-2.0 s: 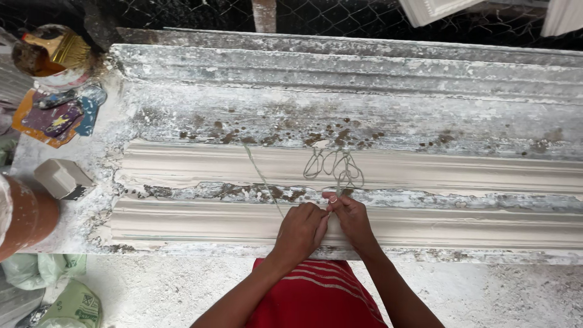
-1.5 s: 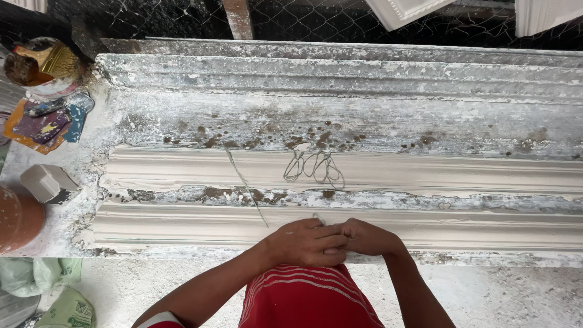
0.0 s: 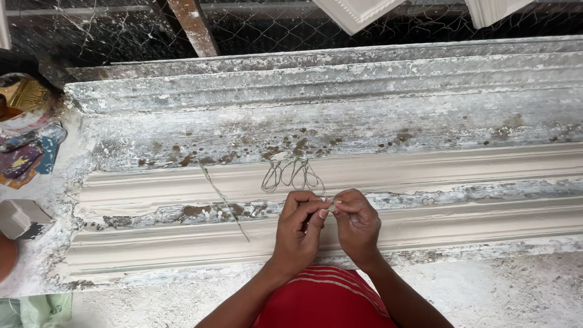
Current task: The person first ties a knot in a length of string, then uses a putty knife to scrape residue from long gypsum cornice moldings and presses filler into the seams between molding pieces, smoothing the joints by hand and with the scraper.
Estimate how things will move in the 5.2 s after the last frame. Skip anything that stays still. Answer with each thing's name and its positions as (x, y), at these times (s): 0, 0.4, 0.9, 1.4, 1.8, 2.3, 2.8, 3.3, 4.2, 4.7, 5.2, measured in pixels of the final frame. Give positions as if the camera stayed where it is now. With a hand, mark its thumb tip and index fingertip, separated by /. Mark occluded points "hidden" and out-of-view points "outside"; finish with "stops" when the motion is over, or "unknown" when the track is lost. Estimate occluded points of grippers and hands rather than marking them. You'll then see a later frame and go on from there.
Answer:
short grey-green string: (331, 210) (331, 211) (322, 201) (326, 204) (326, 202) (316, 200) (317, 209) (326, 210) (327, 214) (325, 203) (331, 216)
left hand: (325, 212)/(331, 206) (324, 214)/(331, 212) (318, 207)/(322, 207) (329, 210)/(328, 203) (328, 210)/(324, 196) (309, 200)/(313, 209) (315, 228)/(320, 228) (322, 223)/(338, 226) (318, 206)/(326, 210) (312, 202)/(320, 205) (321, 227)/(331, 230)
right hand: (333, 207)/(336, 205) (332, 204)/(332, 201) (324, 205)/(322, 200) (337, 199)/(334, 198) (344, 194)/(341, 193) (325, 207)/(318, 207) (329, 206)/(319, 208) (337, 196)/(331, 198) (346, 205)/(349, 207) (336, 210)/(343, 210) (342, 209)/(346, 210)

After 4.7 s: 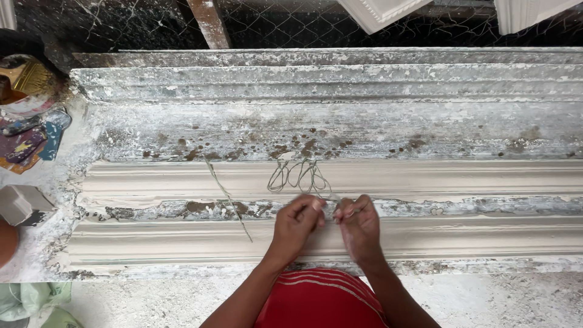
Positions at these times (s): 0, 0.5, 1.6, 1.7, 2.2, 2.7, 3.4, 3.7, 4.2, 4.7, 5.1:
short grey-green string: (332, 208) (336, 222) (333, 214) (327, 216) (303, 221) (279, 177) stops
short grey-green string: (230, 199) (230, 199) (230, 199) (230, 199) (230, 199) (230, 199) (242, 207) (343, 185) (331, 194) (333, 197) (329, 199)
left hand: (317, 205)/(325, 208) (326, 232)/(336, 236) (327, 227)/(326, 230) (320, 219)/(316, 221) (305, 225)/(304, 225) (281, 196)/(287, 187) (266, 211)/(266, 211) (317, 239)/(319, 231) (319, 212)/(326, 220) (319, 213)/(325, 221) (328, 214)/(335, 219)
right hand: (342, 215)/(349, 215) (347, 213)/(351, 214) (345, 203)/(349, 206) (342, 206)/(344, 209) (337, 217)/(341, 217) (352, 198)/(345, 194) (325, 210)/(317, 206) (345, 180)/(334, 187) (344, 188)/(332, 193) (350, 186)/(338, 193) (339, 195)/(319, 196)

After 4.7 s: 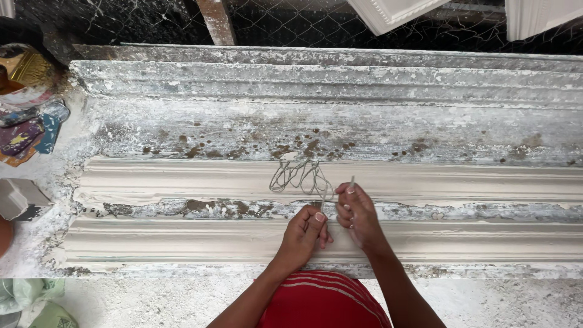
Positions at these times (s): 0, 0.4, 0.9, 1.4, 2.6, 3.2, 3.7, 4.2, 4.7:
short grey-green string: (337, 200) (333, 202) (324, 228) (311, 207) (324, 251) (317, 234) (330, 228) (327, 216) (323, 215)
left hand: (320, 215)/(326, 222) (329, 216)/(335, 220) (308, 234)/(320, 223) (303, 214)/(307, 212) (330, 266)/(333, 266) (314, 231)/(317, 236) (325, 228)/(327, 229) (326, 222)/(329, 219) (318, 218)/(322, 220)
right hand: (351, 188)/(339, 195) (340, 196)/(320, 197) (323, 229)/(324, 236) (339, 208)/(334, 201) (328, 262)/(328, 269) (321, 234)/(323, 233) (333, 234)/(339, 230) (331, 221)/(331, 219) (328, 221)/(325, 217)

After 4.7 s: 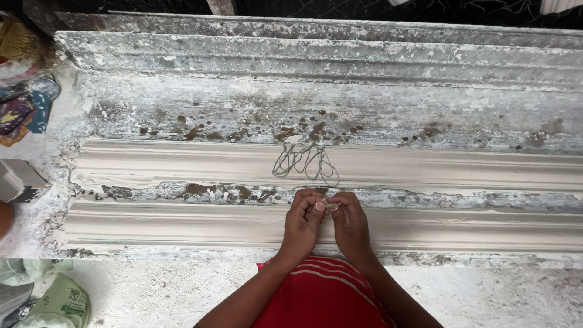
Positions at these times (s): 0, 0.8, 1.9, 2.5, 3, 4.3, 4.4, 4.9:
short grey-green string: (328, 205) (335, 199) (325, 200) (338, 193) (334, 196) (307, 192) (292, 190) (292, 161)
left hand: (321, 204)/(326, 205) (338, 203)/(340, 201) (323, 209)/(324, 216) (330, 201)/(339, 197) (315, 204)/(325, 214) (302, 192)/(297, 197) (288, 184)/(286, 187) (296, 163)/(285, 161)
right hand: (331, 206)/(328, 202) (343, 199)/(341, 196) (339, 203)/(334, 189) (358, 185)/(355, 186) (349, 180)/(346, 181) (322, 194)/(325, 194) (307, 206)/(310, 204) (317, 162)/(318, 161)

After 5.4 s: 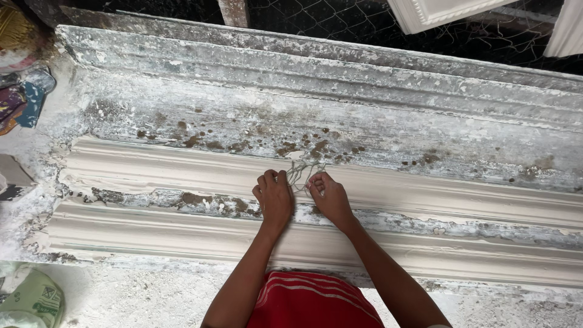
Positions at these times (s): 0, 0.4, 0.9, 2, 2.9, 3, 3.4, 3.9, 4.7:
bunch of grey-green string loops: (302, 176) (302, 177) (312, 177) (313, 189) (332, 210) (336, 210) (344, 211) (361, 199) (340, 201)
left hand: (286, 184)/(283, 174) (286, 175)/(287, 171) (295, 182)/(298, 177) (307, 198)/(310, 186) (316, 190)/(326, 177) (317, 178)/(325, 170) (312, 181)/(319, 176) (322, 187)/(322, 186) (334, 193)/(327, 197)
right hand: (309, 186)/(312, 182) (306, 184)/(309, 182) (316, 184)/(320, 181) (305, 206)/(305, 190) (330, 222)/(327, 229) (333, 218)/(331, 227) (337, 220)/(337, 227) (357, 203)/(350, 208) (338, 236)/(337, 192)

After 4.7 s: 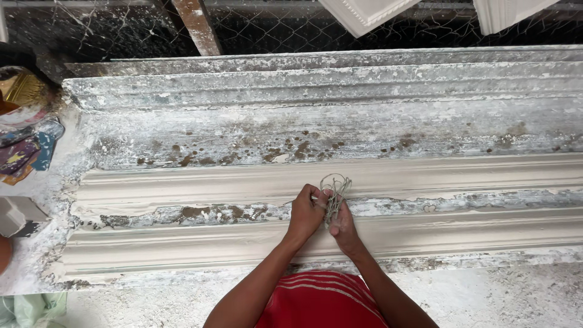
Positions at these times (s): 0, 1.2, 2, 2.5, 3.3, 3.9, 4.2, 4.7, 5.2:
bunch of grey-green string loops: (333, 198) (341, 213) (350, 215) (416, 133) outside outside hidden hidden hidden
left hand: (326, 192)/(321, 197) (332, 221)/(332, 186) (335, 210)/(337, 180) (423, 129)/(434, 96) outside (367, 187)/(360, 175) (312, 254)/(307, 244) (163, 310)/(164, 302) outside/(6, 288)
right hand: (336, 231)/(331, 193) (340, 215)/(331, 214) (360, 227)/(353, 232) (438, 147)/(426, 149) outside (388, 179)/(380, 179) (366, 219)/(361, 218) (252, 249)/(247, 242) (109, 229)/(107, 193)

